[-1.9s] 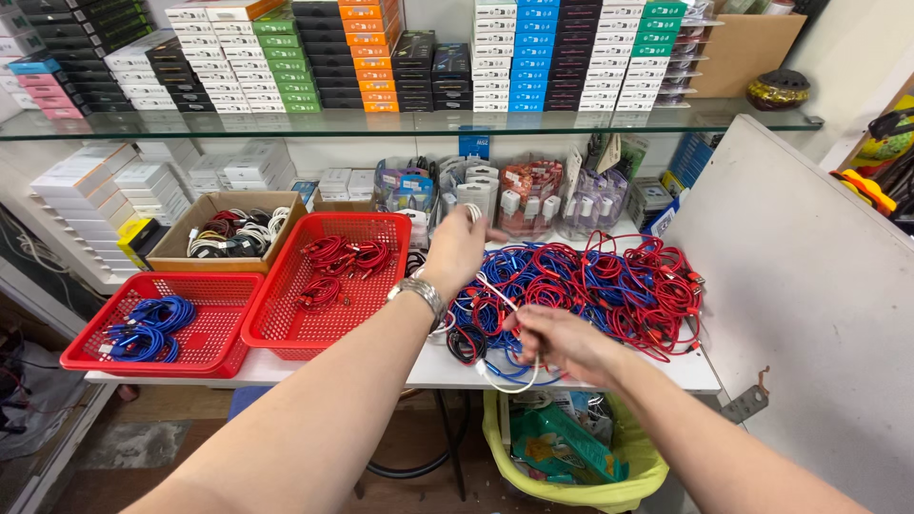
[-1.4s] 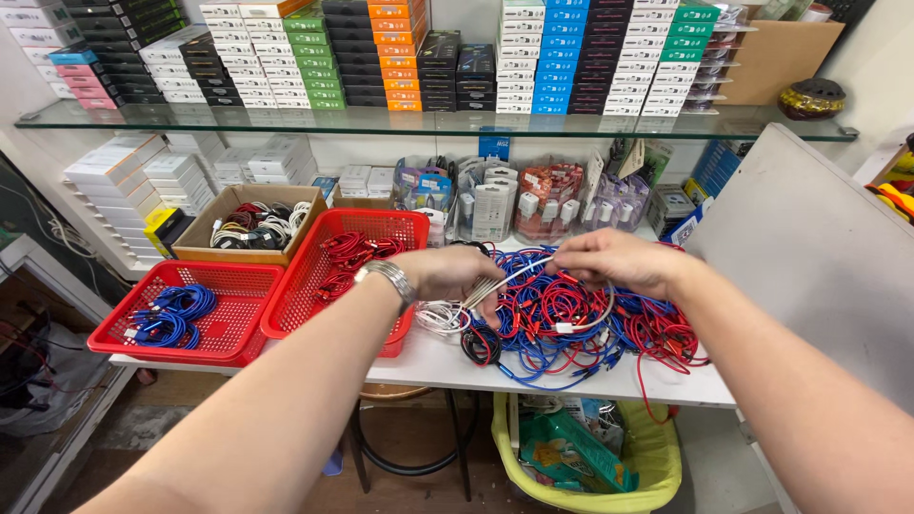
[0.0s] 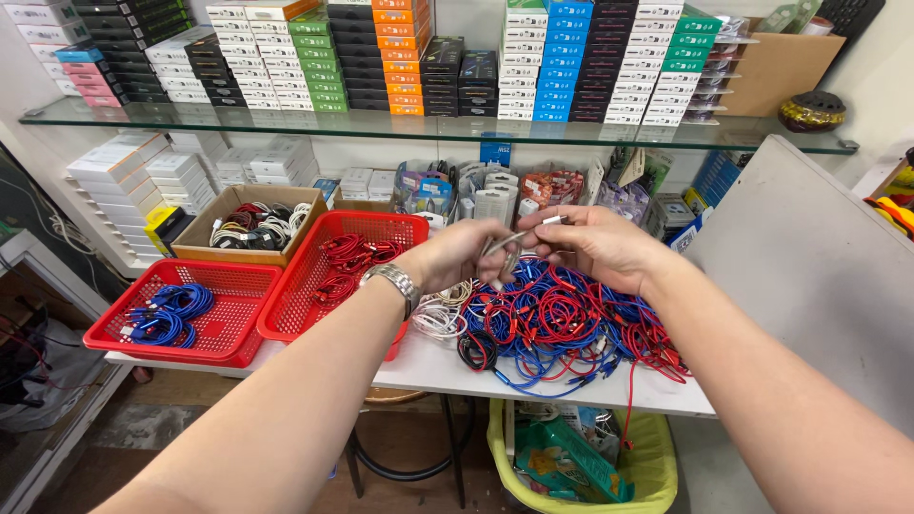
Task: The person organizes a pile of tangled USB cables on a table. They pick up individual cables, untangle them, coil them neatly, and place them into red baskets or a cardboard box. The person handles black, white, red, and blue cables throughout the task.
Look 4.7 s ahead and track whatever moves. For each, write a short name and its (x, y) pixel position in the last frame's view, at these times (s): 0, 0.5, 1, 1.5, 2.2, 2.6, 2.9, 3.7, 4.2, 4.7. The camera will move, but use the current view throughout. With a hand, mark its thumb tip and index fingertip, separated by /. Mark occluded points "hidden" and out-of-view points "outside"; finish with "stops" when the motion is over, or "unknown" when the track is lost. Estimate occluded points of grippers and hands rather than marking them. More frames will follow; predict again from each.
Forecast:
white USB cable: (507, 250) (517, 256) (524, 241) (532, 239) (537, 236) (533, 242) (524, 237) (502, 244) (485, 219) (467, 231)
left hand: (507, 233)/(508, 255) (525, 237)/(533, 241) (509, 237)/(515, 241) (515, 231)/(521, 236) (526, 232)/(525, 237) (520, 234)/(509, 237) (513, 229)/(498, 233) (492, 231)/(490, 235) (478, 212)/(467, 217) (456, 226)/(453, 229)
right hand: (537, 229)/(522, 225) (538, 236)/(538, 232) (563, 238)/(560, 229) (559, 234)/(553, 224) (563, 233)/(544, 232) (545, 236)/(525, 244) (527, 253)/(525, 245) (523, 238)/(507, 231) (496, 224)/(503, 219) (509, 207)/(502, 214)

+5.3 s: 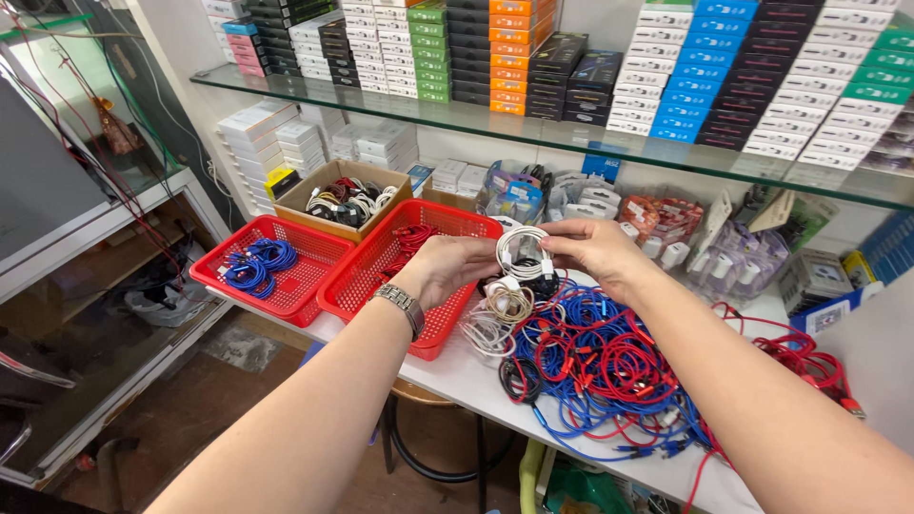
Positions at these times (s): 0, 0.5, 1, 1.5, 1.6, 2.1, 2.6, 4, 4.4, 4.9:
white USB cable: (524, 253) (423, 193) (412, 186) (448, 184) (462, 184) (494, 173) (508, 183) (497, 224) (455, 205) (365, 187)
left hand: (493, 241)/(501, 245) (428, 195)/(441, 199) (441, 187)/(454, 199) (482, 179)/(493, 181) (493, 176)/(506, 179) (521, 171)/(537, 167) (537, 188)/(543, 198) (506, 222)/(512, 230) (460, 203)/(474, 211) (377, 192)/(386, 196)
right hand: (543, 242)/(535, 234) (466, 203)/(473, 195) (453, 214)/(472, 211) (497, 226)/(501, 225) (513, 227)/(518, 223) (530, 211)/(527, 207) (555, 210)/(560, 206) (538, 224)/(531, 224) (504, 216)/(498, 217) (403, 197)/(407, 191)

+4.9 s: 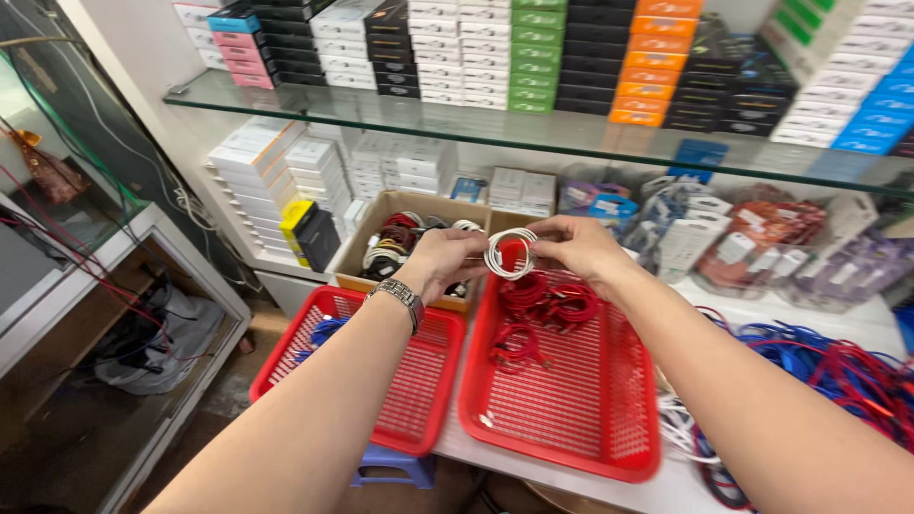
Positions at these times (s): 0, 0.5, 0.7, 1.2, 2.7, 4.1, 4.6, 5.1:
white USB cable: (510, 253) (450, 247) (455, 250) (464, 246) (448, 249) stops
left hand: (485, 241)/(490, 241) (434, 241)/(437, 235) (440, 240)/(446, 237) (457, 226)/(463, 226) outside (899, 334)/(881, 329) outside (911, 265)/outside
right hand: (531, 247)/(525, 234) (472, 247)/(469, 232) (472, 246)/(469, 238) (482, 227)/(481, 220) outside outside outside outside

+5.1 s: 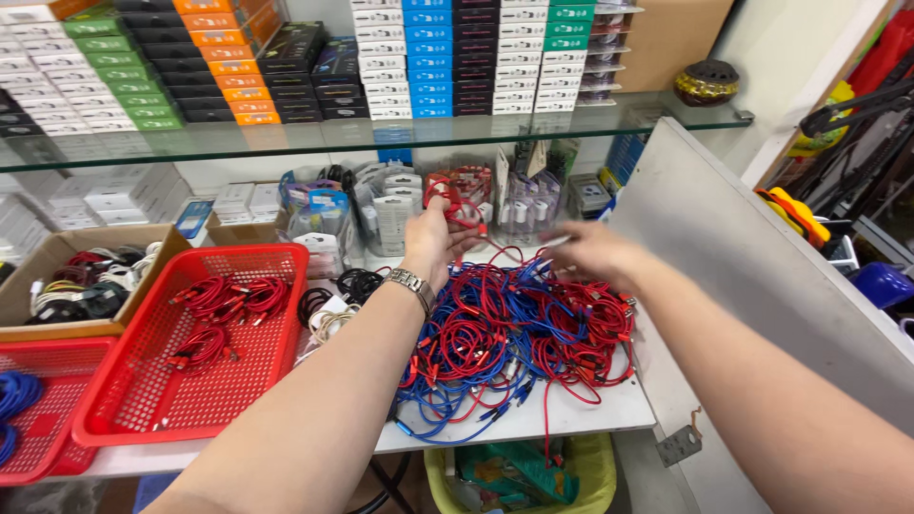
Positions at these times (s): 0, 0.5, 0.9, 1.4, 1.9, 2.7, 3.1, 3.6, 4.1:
red USB cable: (478, 231) (483, 255) (507, 264) (513, 221) (482, 266) (541, 243) (516, 258) (502, 258) (510, 252)
blue USB cable: hidden hidden (454, 264) (445, 256) (478, 267) (519, 191) (484, 256) (501, 283) (501, 283)
left hand: (444, 198)/(460, 210) (456, 211)/(477, 230) (437, 258)/(445, 235) (436, 239)/(436, 255) (452, 286)/(447, 268) (462, 208)/(467, 214) (464, 252)/(459, 254) (449, 200)/(477, 229) (478, 223)/(488, 226)
right hand: (545, 254)/(538, 236) (480, 255)/(476, 234) (545, 266)/(536, 268) (569, 217)/(562, 224) (513, 270)/(507, 262) (568, 202)/(562, 216) (555, 264)/(553, 264) (500, 228)/(484, 224) (546, 264)/(564, 251)

